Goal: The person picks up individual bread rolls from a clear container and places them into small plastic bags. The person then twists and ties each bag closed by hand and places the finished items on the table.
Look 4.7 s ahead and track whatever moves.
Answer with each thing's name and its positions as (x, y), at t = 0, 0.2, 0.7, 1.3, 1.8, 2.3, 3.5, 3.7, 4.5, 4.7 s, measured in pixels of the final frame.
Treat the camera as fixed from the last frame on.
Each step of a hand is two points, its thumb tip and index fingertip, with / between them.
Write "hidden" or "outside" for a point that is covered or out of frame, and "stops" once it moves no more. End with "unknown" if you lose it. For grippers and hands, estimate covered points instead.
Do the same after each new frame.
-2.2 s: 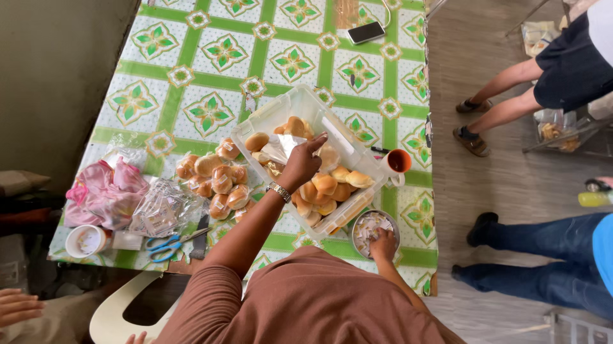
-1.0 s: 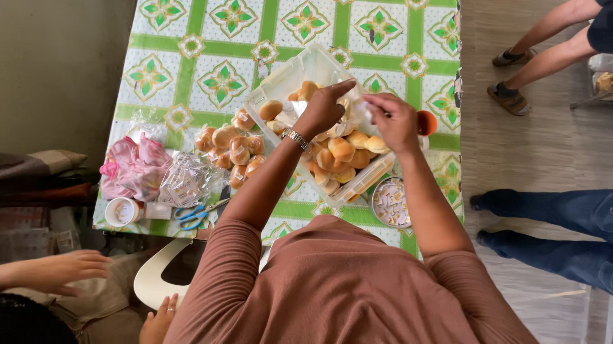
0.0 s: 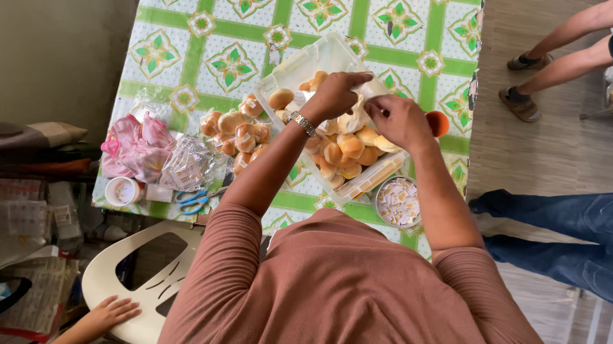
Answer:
bread roll in clear plastic bag: (352, 115) (349, 114) (357, 138) (385, 104) (380, 102) (372, 112) (367, 116) (362, 126) (373, 107) (372, 110)
left hand: (348, 98)/(371, 76) (345, 96)/(367, 72) (348, 112)/(326, 114) (370, 78)/(356, 82) (376, 69)/(382, 53) (380, 90)/(382, 73) (372, 104)/(375, 97) (377, 112)/(374, 106) (367, 98)/(359, 100) (364, 97)/(359, 98)
right hand: (371, 109)/(371, 105) (369, 113)/(382, 100) (375, 115)/(390, 120) (424, 70)/(419, 80) (410, 65)/(403, 59) (395, 87)/(398, 71) (380, 105)/(376, 98) (379, 108)/(378, 107) (395, 91)/(395, 89) (383, 102)/(387, 103)

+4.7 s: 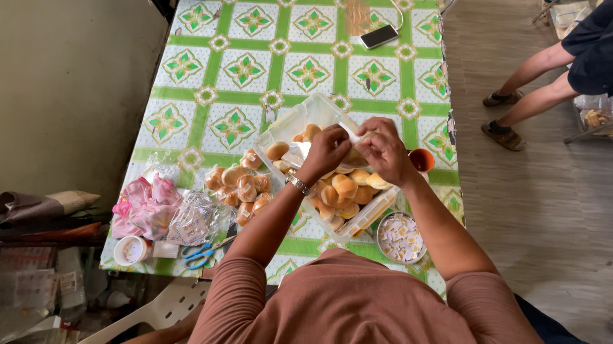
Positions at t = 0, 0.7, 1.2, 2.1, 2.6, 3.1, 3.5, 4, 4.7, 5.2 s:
bread roll in clear plastic bag: (353, 153) (353, 146) (351, 143) (357, 156) (351, 152) (354, 141) (252, 157) (245, 192) (245, 199) (245, 199)
small clear plastic bag: hidden hidden hidden hidden hidden hidden (306, 156) (304, 162) (348, 100) (354, 108)
left hand: (346, 142)/(342, 143) (347, 132)/(342, 132) (352, 130)/(340, 114) (362, 152)/(357, 146) (358, 151)/(355, 148) (350, 158)/(346, 152) (246, 159)/(234, 156) (245, 193)/(225, 207) (301, 121)/(314, 122) (332, 117)/(305, 79)
right hand: (361, 145)/(366, 146) (365, 137)/(362, 132) (359, 134)/(350, 130) (370, 145)/(365, 145) (367, 148)/(362, 144) (373, 135)/(385, 130) (325, 152)/(325, 148) (316, 168)/(317, 164) (371, 107)/(365, 106) (381, 117)/(379, 112)

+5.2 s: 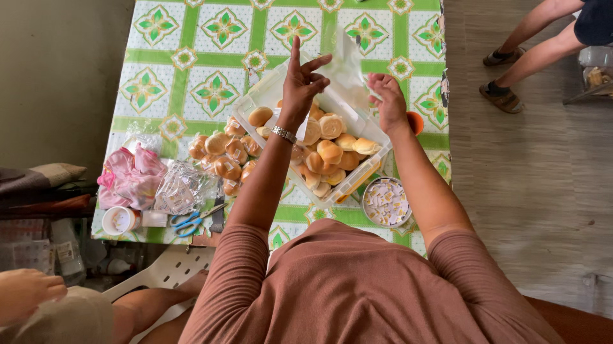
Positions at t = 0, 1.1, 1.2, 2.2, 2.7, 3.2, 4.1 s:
small clear plastic bag: (349, 72) (351, 71) (342, 91) (356, 103) (346, 121) (353, 133) (337, 52)
left hand: (324, 81)/(294, 37) (318, 67)/(321, 69) (332, 69)/(333, 70) (340, 69)/(349, 83) (312, 74)/(314, 96) (304, 119)/(284, 109) (324, 36)/(331, 47)
right hand: (378, 81)/(376, 76) (384, 73)/(390, 73) (390, 67)/(410, 60) (350, 66)/(355, 78) (358, 80)/(361, 89) (359, 104)/(364, 117) (342, 16)/(350, 35)

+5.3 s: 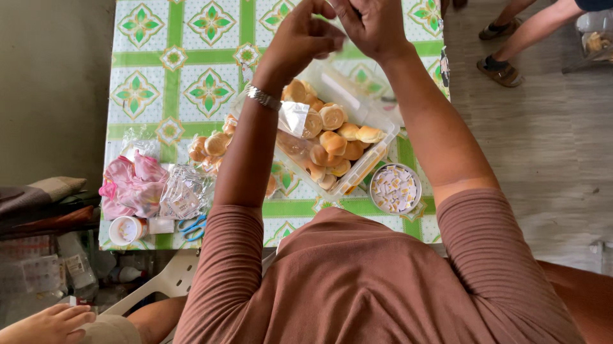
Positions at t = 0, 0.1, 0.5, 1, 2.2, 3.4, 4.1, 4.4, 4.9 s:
golden lobed bread roll: hidden hidden hidden hidden (367, 80) hidden (367, 76) (358, 83) (346, 98)
small clear plastic bag: (350, 57) (342, 45) (334, 78) (331, 94) (363, 92) (373, 100) (368, 79) (362, 85) (347, 98)
left hand: (330, 30)/(324, 13) (328, 39)/(315, 21) (332, 73)/(319, 59) (305, 99)/(320, 88) (351, 110)/(352, 89) (366, 107)/(377, 76) (379, 122)/(401, 88) (381, 128)/(406, 96) (338, 104)/(343, 76)

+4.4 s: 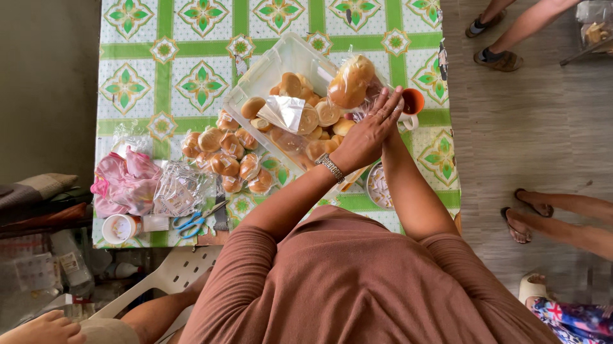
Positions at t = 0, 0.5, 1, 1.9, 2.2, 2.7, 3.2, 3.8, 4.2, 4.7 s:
golden lobed bread roll: (351, 82) (338, 98) (329, 98) (334, 101) (331, 105) (324, 96) (332, 113) (340, 121) (334, 106) (335, 103)
small clear plastic bag: (355, 85) (339, 98) (331, 97) (339, 99) (336, 102) (327, 91) (331, 104) (339, 116) (333, 100) (334, 98)
small paper label: hidden hidden (391, 167) (358, 89) (345, 95) hidden hidden (320, 128) hidden hidden
left hand: (376, 132)/(402, 100) (330, 105)/(335, 75) (321, 103)/(325, 74) (325, 99)/(342, 70) (325, 97)/(344, 70) (311, 79)/(334, 68) (321, 75)/(313, 86) (317, 81)/(315, 85) (338, 77)/(330, 62) (336, 86)/(336, 64)
right hand: (381, 100)/(369, 80) (398, 130)/(395, 135) (387, 167)/(385, 164) (363, 90)/(362, 82) (348, 94)/(351, 90) (343, 93)/(352, 79) (346, 70)/(357, 79) (379, 63)/(376, 70) (348, 80)/(347, 64) (345, 80)/(341, 77)

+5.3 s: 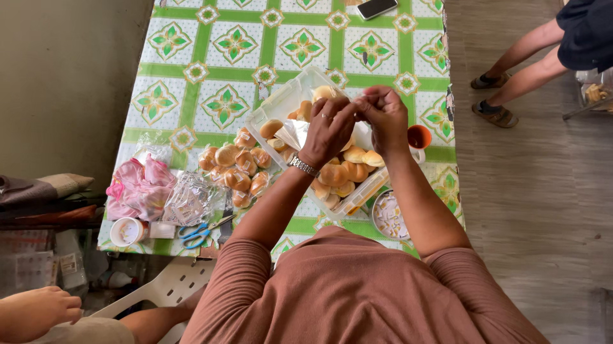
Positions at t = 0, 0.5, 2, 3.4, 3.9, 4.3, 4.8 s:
golden lobed bread roll: (328, 99) (349, 145) (350, 133) (347, 138) (353, 115) (323, 109) (229, 176)
small clear plastic bag: (331, 100) (349, 141) (352, 131) (351, 134) (355, 115) (324, 109) (229, 176)
left hand: (350, 114)/(357, 100) (349, 129)/(347, 126) (350, 122)/(349, 117) (353, 123)/(352, 120) (354, 121)/(352, 119) (303, 113)/(301, 102) (238, 184)/(217, 184)
right hand: (362, 101)/(362, 96) (354, 125)/(351, 128) (366, 120)/(366, 111) (366, 118)/(361, 119) (368, 113)/(369, 109) (344, 114)/(349, 108) (318, 178)/(326, 172)

